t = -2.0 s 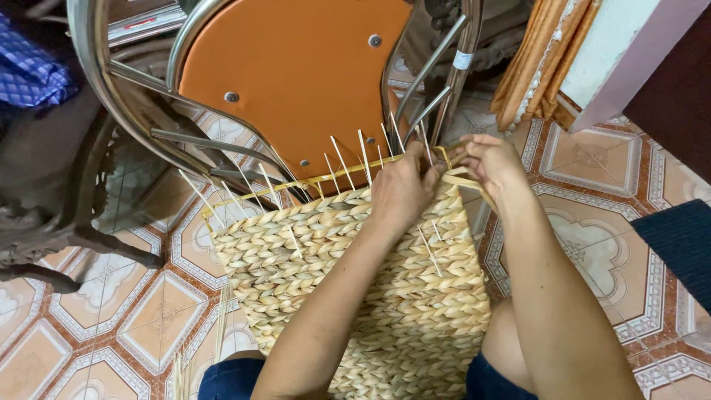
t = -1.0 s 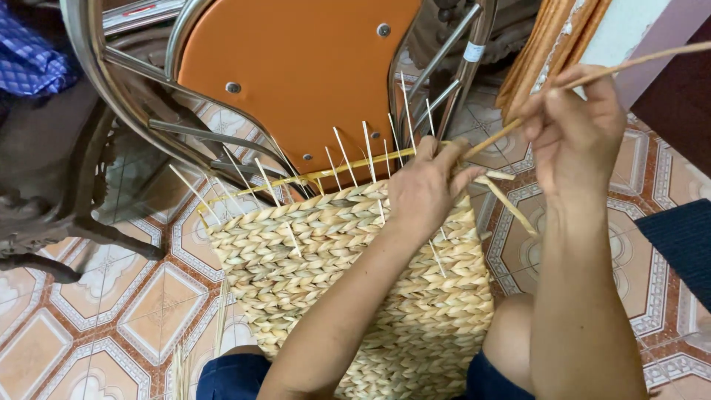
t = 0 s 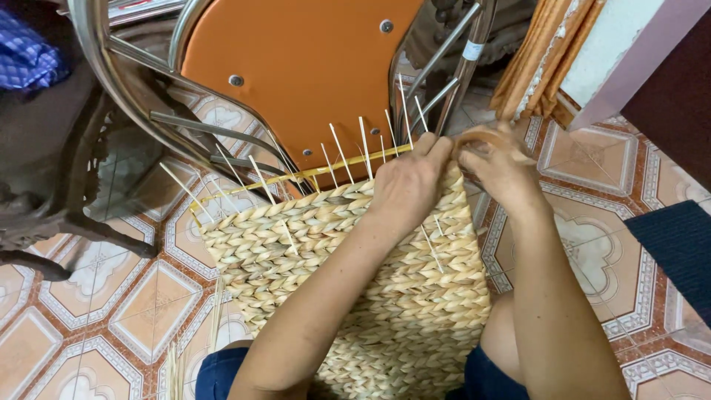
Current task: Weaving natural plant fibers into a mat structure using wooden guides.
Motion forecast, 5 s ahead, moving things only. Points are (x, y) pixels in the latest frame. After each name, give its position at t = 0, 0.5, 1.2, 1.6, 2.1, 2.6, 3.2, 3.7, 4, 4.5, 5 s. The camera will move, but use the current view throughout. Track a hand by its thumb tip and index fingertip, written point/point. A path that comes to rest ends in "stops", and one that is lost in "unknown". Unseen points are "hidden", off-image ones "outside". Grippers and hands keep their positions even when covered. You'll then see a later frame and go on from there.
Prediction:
woven fiber mat on yellow frame with guide sticks: (311, 267) (315, 262) (330, 268) (338, 274) (341, 272) (336, 270) (337, 271) (371, 279) (384, 290) (380, 283) (381, 284)
dried fiber strand with dark tip: (489, 136) (494, 146) (432, 181) (478, 192) (448, 147) (488, 174) (448, 167) (398, 207) (411, 229) (380, 266) (386, 260)
tan dried fiber strand: (517, 158) hidden hidden hidden hidden hidden hidden (398, 159) (358, 144) (407, 62) (318, 167)
left hand: (448, 166)/(445, 155) (439, 157)/(432, 149) (436, 154)/(427, 157) (453, 181)/(435, 170) (453, 165)/(447, 163) (450, 162)/(445, 172) (421, 178)/(430, 185) (357, 242)/(356, 259) (344, 266)/(336, 273) (429, 155)/(432, 148) (426, 162)/(417, 150)
right hand: (462, 154)/(460, 140) (468, 156)/(456, 149) (468, 155)/(460, 143) (464, 154)/(462, 149) (467, 159)/(464, 148) (462, 152)/(460, 150) (465, 156)/(463, 147) (457, 164)/(450, 147) (452, 165)/(449, 146) (448, 149)/(445, 138) (448, 155)/(437, 149)

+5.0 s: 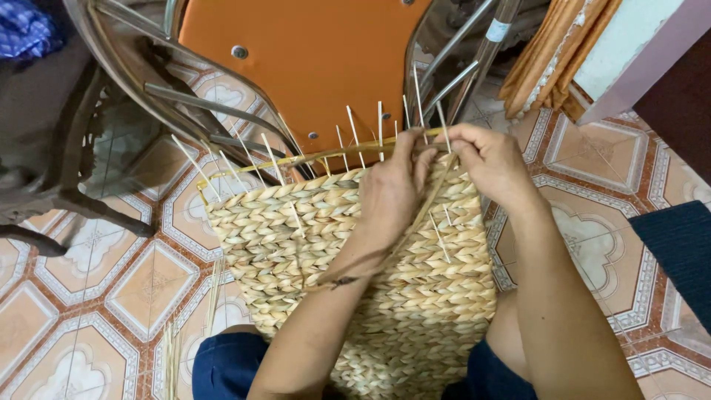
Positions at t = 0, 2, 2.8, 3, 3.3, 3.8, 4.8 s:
woven fiber mat on yellow frame with guide sticks: (383, 278) (382, 267) (387, 299) (390, 279) (385, 284) (389, 283) (374, 285)
dried fiber strand with dark tip: (389, 253) (390, 268) (406, 257) (412, 249) (410, 255) (416, 254) (357, 229)
tan dried fiber strand: (322, 154) hidden (327, 169) (327, 169) (327, 169) (327, 169) hidden
long pale dried fiber strand: hidden hidden (292, 263) (283, 259) (240, 252) (275, 263) (204, 347)
left hand: (434, 152)/(426, 140) (150, 389)/(158, 384) (467, 164)/(463, 151) (455, 159)/(452, 152) (463, 163)/(454, 156) (453, 162)/(446, 154) (432, 151)/(429, 153)
right hand: (456, 146)/(445, 140) (417, 199)/(413, 195) (483, 156)/(480, 145) (486, 159)/(486, 151) (480, 165)/(482, 156) (464, 143)/(465, 142) (446, 166)/(438, 149)

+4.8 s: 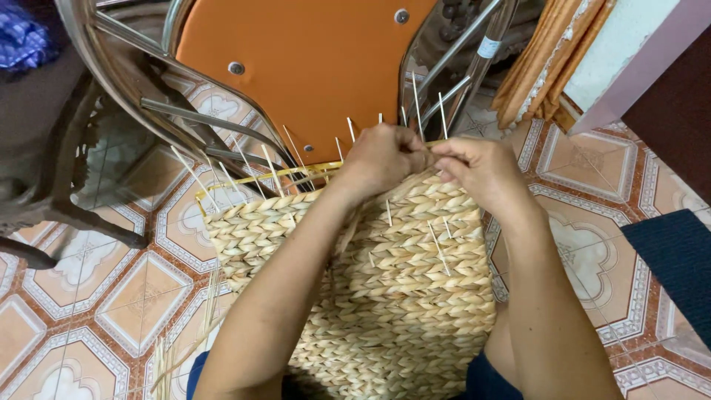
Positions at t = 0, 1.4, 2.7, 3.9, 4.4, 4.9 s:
dried fiber strand with dark tip: (350, 228) (298, 237) (283, 244) (404, 106) (404, 116) (442, 172)
long pale dried fiber strand: (194, 347) (404, 166) (159, 250) (420, 68) (406, 74) (541, 222)
left hand: (424, 149)/(421, 152) (387, 175)/(378, 173) (398, 176)/(400, 170) (421, 149)/(413, 146) (405, 154)/(397, 153) (430, 196)/(433, 190)
right hand: (438, 164)/(431, 148) (433, 162)/(436, 154) (444, 150)/(440, 139) (438, 151)/(434, 145) (436, 154)/(432, 149) (432, 150)/(427, 150)

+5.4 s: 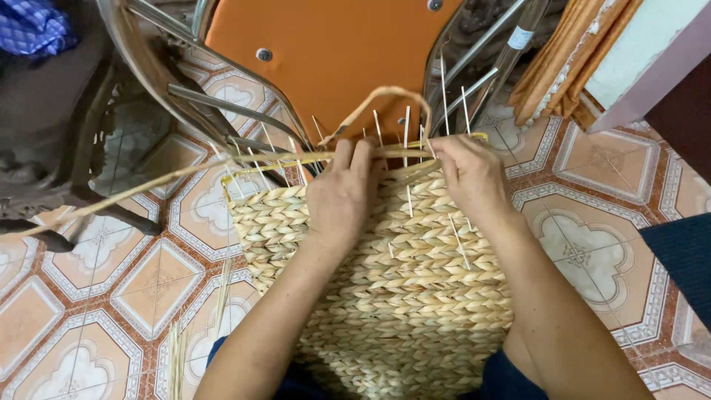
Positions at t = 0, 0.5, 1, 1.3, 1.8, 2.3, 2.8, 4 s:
woven fiber mat on yellow frame with guide sticks: (383, 272) (380, 269) (378, 279) (383, 282) (380, 289) (377, 292) (407, 292) (398, 293)
dried fiber strand with dark tip: (378, 94) (379, 196) (385, 209) (393, 204) (386, 213) (392, 205) (429, 178) (351, 213)
long pale dried fiber strand: (200, 169) (329, 186) (308, 205) (313, 210) (308, 218) (309, 222) (292, 220) (286, 233)
left hand: (377, 162)/(369, 140) (268, 192)/(268, 185) (235, 217)/(250, 212) (237, 222)/(248, 216) (230, 231)/(244, 226) (240, 236)/(253, 227) (396, 222)/(388, 206) (433, 176)/(430, 166)
right hand: (438, 151)/(433, 147) (443, 150)/(445, 146) (456, 160)/(454, 156) (462, 162)/(461, 158) (456, 169)/(455, 164) (462, 163)/(461, 159) (462, 156)/(460, 149) (464, 154)/(460, 146)

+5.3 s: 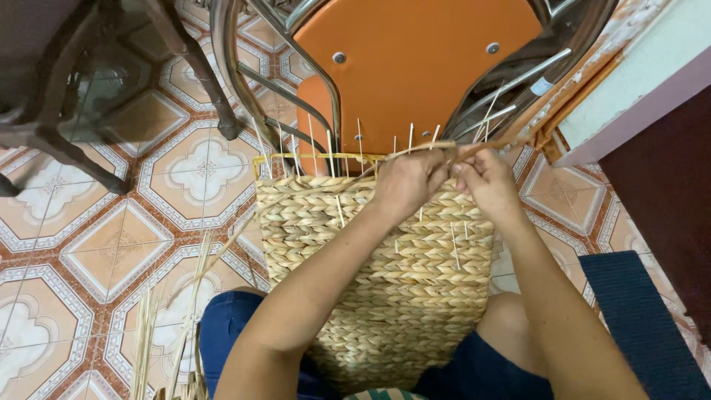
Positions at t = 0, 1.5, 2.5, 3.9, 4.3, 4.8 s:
dried fiber strand with dark tip: (439, 147) (409, 181) (395, 221) (375, 134) (357, 170) (334, 215)
long pale dried fiber strand: (289, 200) (377, 88) (291, 180) (277, 274) (402, 194) (370, 234)
left hand: (443, 170)/(438, 172) (401, 151)/(409, 161) (398, 172)/(386, 172) (432, 184)/(428, 182) (386, 181)/(385, 174) (266, 198)/(259, 186)
right hand: (457, 165)/(455, 161) (439, 167)/(439, 158) (437, 164)/(437, 160) (429, 166)/(425, 163) (422, 171)/(420, 164) (509, 224)/(502, 214)

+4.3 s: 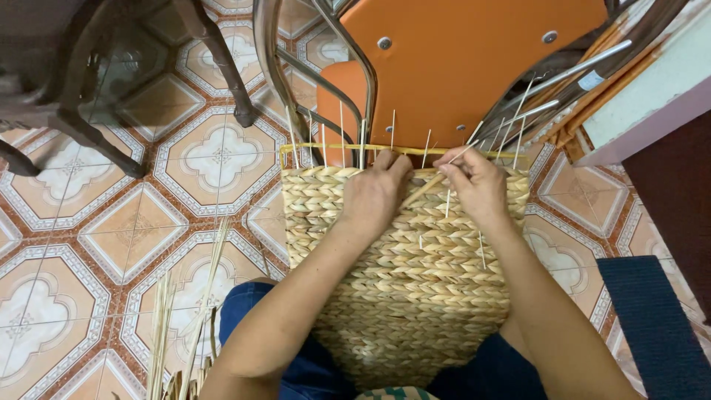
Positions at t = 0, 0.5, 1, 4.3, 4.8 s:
woven fiber mat on yellow frame with guide sticks: (405, 267) (404, 270) (414, 276) hidden (372, 244)
dried fiber strand with dark tip: (372, 163) (339, 203) stops
long pale dried fiber strand: (420, 191) (386, 231) (386, 231) hidden (325, 251)
left hand: (405, 178)/(405, 170) (284, 191)/(277, 179) (284, 204)/(306, 197) (214, 390)/(203, 390) outside
right hand: (442, 169)/(439, 162) (529, 225)/(521, 215) (550, 249)/(535, 245) unknown

